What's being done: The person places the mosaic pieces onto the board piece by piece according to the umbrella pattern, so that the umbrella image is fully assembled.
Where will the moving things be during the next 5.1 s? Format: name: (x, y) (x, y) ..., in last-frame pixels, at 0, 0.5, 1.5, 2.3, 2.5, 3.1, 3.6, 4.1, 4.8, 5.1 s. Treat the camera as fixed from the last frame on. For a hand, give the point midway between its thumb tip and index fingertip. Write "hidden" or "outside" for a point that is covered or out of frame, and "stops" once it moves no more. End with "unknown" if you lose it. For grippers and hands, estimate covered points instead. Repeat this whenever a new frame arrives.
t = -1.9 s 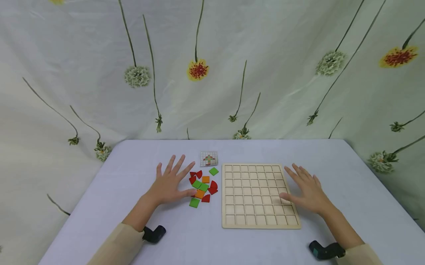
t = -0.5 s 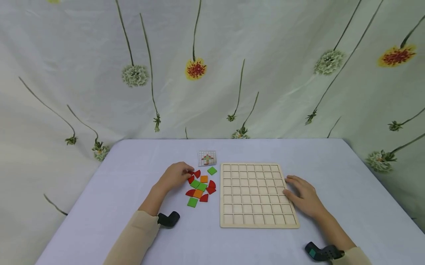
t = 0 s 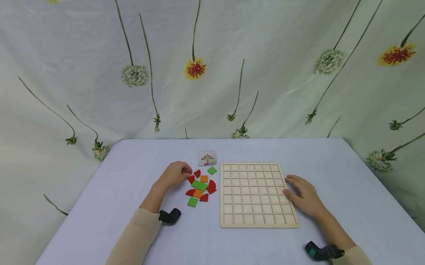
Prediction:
red triangle tile: (189, 172) (188, 173) (212, 168) (234, 168) (238, 167) (248, 166) (250, 167) stops
left hand: (183, 174) (180, 174) (203, 167) (224, 166) (229, 166) (240, 162) (244, 163) (245, 165) (245, 166) (238, 165)

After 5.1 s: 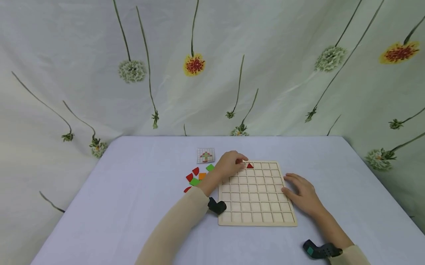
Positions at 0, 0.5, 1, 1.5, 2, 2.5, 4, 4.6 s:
red quarter-circle tile: (196, 171) (196, 171) (196, 171) (196, 171) (195, 169) (194, 166) (230, 166) (239, 169)
left hand: (237, 163) (219, 165) (198, 167) (191, 172) (188, 172) (187, 166) (221, 165) (230, 169)

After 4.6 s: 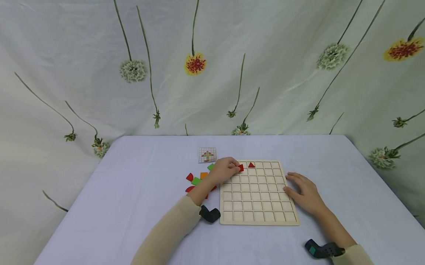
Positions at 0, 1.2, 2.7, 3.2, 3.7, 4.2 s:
left hand: (231, 168) (237, 169) (220, 175) (205, 177) (188, 177) (184, 178)

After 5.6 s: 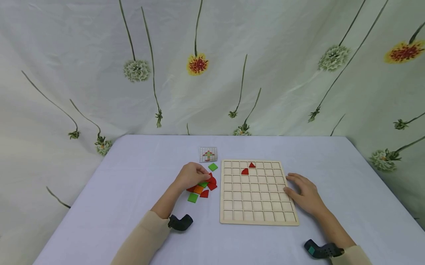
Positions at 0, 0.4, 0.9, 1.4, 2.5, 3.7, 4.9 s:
red quarter-circle tile: (209, 176) (220, 180) (230, 179) (236, 178) stops
left hand: (201, 176) (211, 179) (221, 177) (227, 176) (230, 176) (208, 166) (206, 165)

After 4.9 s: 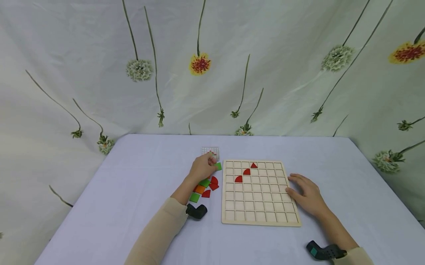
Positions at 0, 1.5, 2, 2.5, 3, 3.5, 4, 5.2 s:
green square tile: (218, 166) (243, 171) (250, 171) (255, 171) stops
left hand: (208, 165) (232, 169) (239, 168) (245, 168) (246, 168) (246, 171) (241, 172) (204, 177)

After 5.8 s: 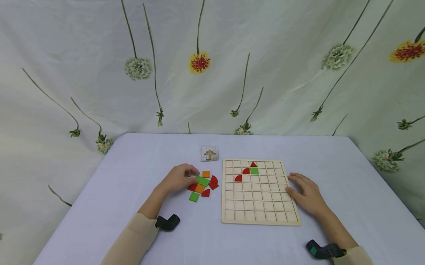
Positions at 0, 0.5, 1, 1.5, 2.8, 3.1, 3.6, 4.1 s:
green square tile: (199, 180) (198, 178) (196, 178) (206, 175) (229, 176) (233, 176) (239, 178) (244, 177)
left hand: (191, 177) (191, 178) (188, 175) (198, 173) (220, 173) (224, 173) (231, 174) (235, 174)

